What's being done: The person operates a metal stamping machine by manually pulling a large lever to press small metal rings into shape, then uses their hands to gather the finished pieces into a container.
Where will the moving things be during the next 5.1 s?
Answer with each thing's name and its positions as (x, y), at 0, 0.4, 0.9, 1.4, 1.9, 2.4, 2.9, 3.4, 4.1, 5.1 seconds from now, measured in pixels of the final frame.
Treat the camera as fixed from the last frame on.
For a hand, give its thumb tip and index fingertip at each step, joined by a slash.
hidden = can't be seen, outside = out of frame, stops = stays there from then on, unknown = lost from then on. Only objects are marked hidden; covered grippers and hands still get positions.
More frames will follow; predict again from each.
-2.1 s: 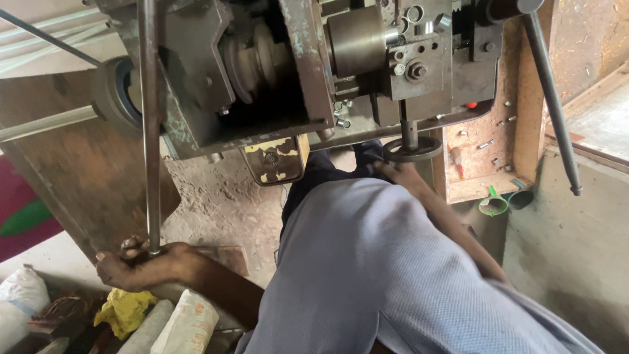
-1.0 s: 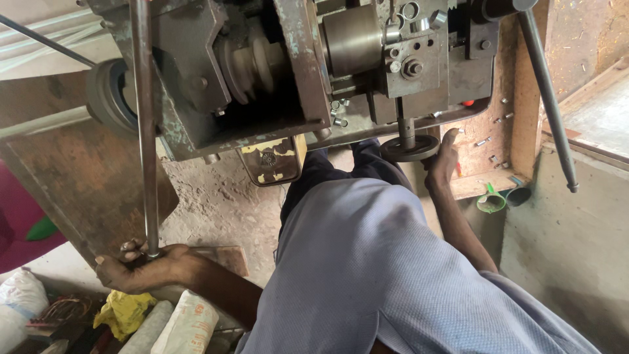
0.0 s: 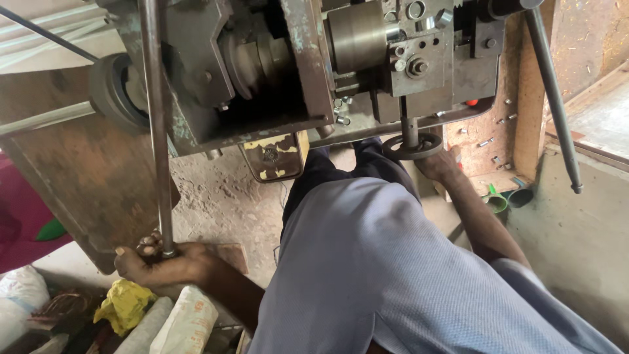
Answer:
left hand: (122, 258)/(129, 254) (108, 251)/(112, 251) (105, 253)/(112, 252) (106, 253)/(112, 252) (112, 250)/(111, 248) (114, 256)/(118, 248) (107, 251)/(108, 251) (109, 253)/(110, 251) (110, 250)/(115, 248) (108, 249)/(114, 252)
right hand: (408, 151)/(399, 146) (428, 158)/(420, 162) (456, 137)/(428, 141) (460, 131)/(426, 146) (421, 151)/(417, 154) (406, 149)/(405, 145) (393, 164)/(391, 156) (463, 136)/(431, 141) (379, 156)/(384, 154) (431, 157)/(427, 158)

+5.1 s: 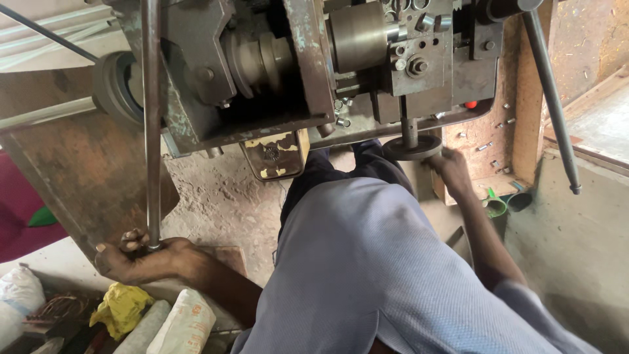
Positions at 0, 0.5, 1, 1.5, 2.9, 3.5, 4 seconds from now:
right hand: (430, 159)/(426, 161) (453, 136)/(425, 144) (458, 130)/(428, 150) (419, 152)/(416, 157) (456, 135)/(427, 143) (459, 133)/(429, 152) (431, 159)/(426, 165)

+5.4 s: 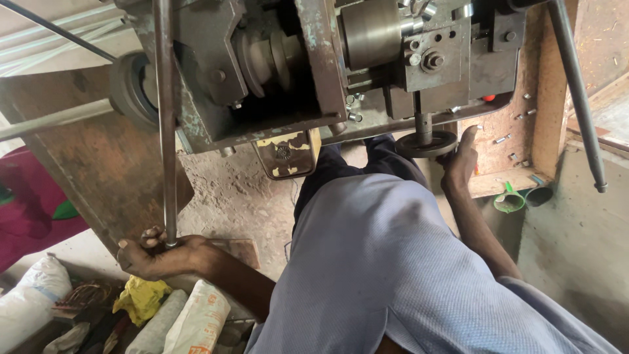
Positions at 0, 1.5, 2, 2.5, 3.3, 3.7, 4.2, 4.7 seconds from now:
left hand: (126, 246)/(133, 248) (137, 253)/(139, 252) (125, 247)/(130, 249) (127, 246)/(134, 247) (136, 254)/(138, 247) (130, 253)/(136, 249) (125, 245)/(132, 246) (129, 244)/(134, 245)
right hand: (477, 130)/(444, 140) (420, 155)/(406, 148) (403, 157)/(403, 154) (482, 133)/(443, 143) (392, 152)/(396, 150) (402, 166)/(408, 176) (410, 165)/(408, 164) (448, 142)/(430, 152)

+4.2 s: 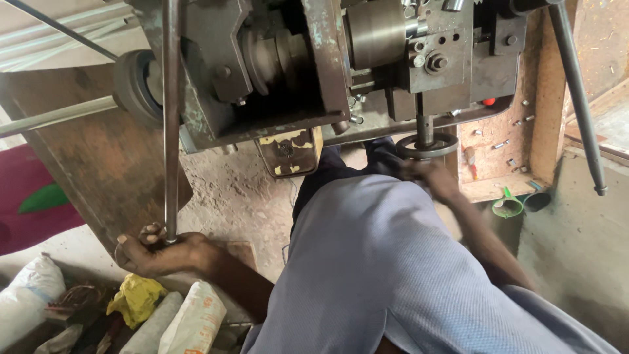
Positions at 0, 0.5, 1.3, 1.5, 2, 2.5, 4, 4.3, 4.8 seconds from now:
left hand: (125, 240)/(131, 241) (128, 239)/(133, 241) (129, 241)/(133, 241) (128, 242)/(132, 241) (147, 247)/(143, 240) (129, 239)/(132, 240) (126, 239)/(132, 238) (138, 246)/(140, 239) (123, 242)/(129, 243)
right hand: (411, 166)/(409, 166) (449, 144)/(431, 155) (462, 138)/(438, 152) (388, 149)/(395, 149) (409, 151)/(414, 147) (444, 149)/(439, 149) (443, 154)/(439, 155) (402, 153)/(404, 154) (437, 157)/(433, 153)

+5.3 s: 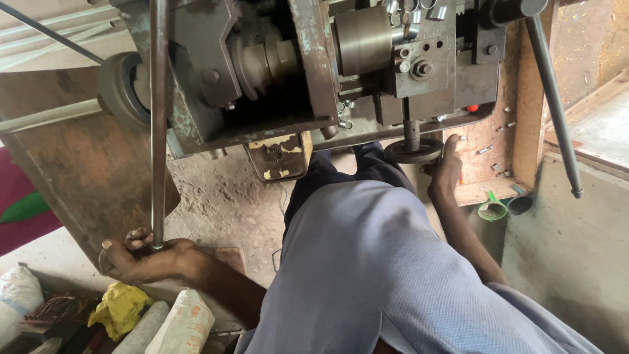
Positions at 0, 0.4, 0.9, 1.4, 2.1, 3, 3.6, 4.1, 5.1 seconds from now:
left hand: (111, 247)/(117, 247) (111, 248)/(118, 245) (113, 251)/(116, 244) (125, 253)/(126, 248) (113, 244)/(115, 249) stops
right hand: (455, 137)/(429, 145) (464, 134)/(427, 147) (377, 156)/(385, 159) (401, 155)/(399, 153) (395, 167)/(395, 170) (462, 135)/(431, 146) (413, 171)/(413, 182) (393, 167)/(386, 165) (464, 134)/(431, 149)

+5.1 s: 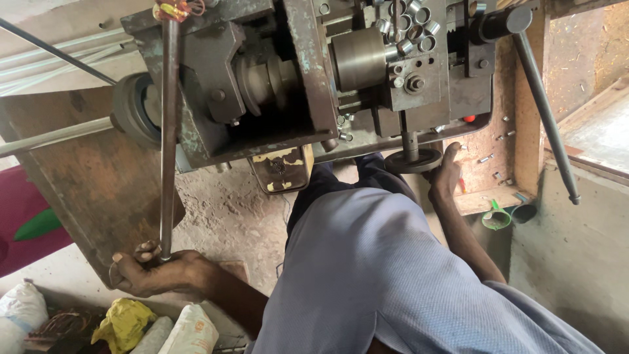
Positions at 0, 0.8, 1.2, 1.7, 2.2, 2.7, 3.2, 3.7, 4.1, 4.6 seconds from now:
left hand: (123, 257)/(126, 260) (125, 252)/(126, 252) (153, 249)/(137, 244) (122, 256)/(124, 256) (122, 254)/(125, 255) (120, 257)/(127, 256) (125, 253)/(125, 256) (127, 264)/(133, 252) (114, 259)/(122, 259) (119, 257)/(124, 257)
right hand: (459, 145)/(428, 160) (429, 169)/(426, 174) (403, 164)/(399, 159) (413, 165)/(410, 157) (457, 146)/(424, 158) (457, 145)/(429, 164) (427, 170)/(425, 176) (396, 165)/(398, 163) (403, 162)/(403, 160) (456, 145)/(424, 158)

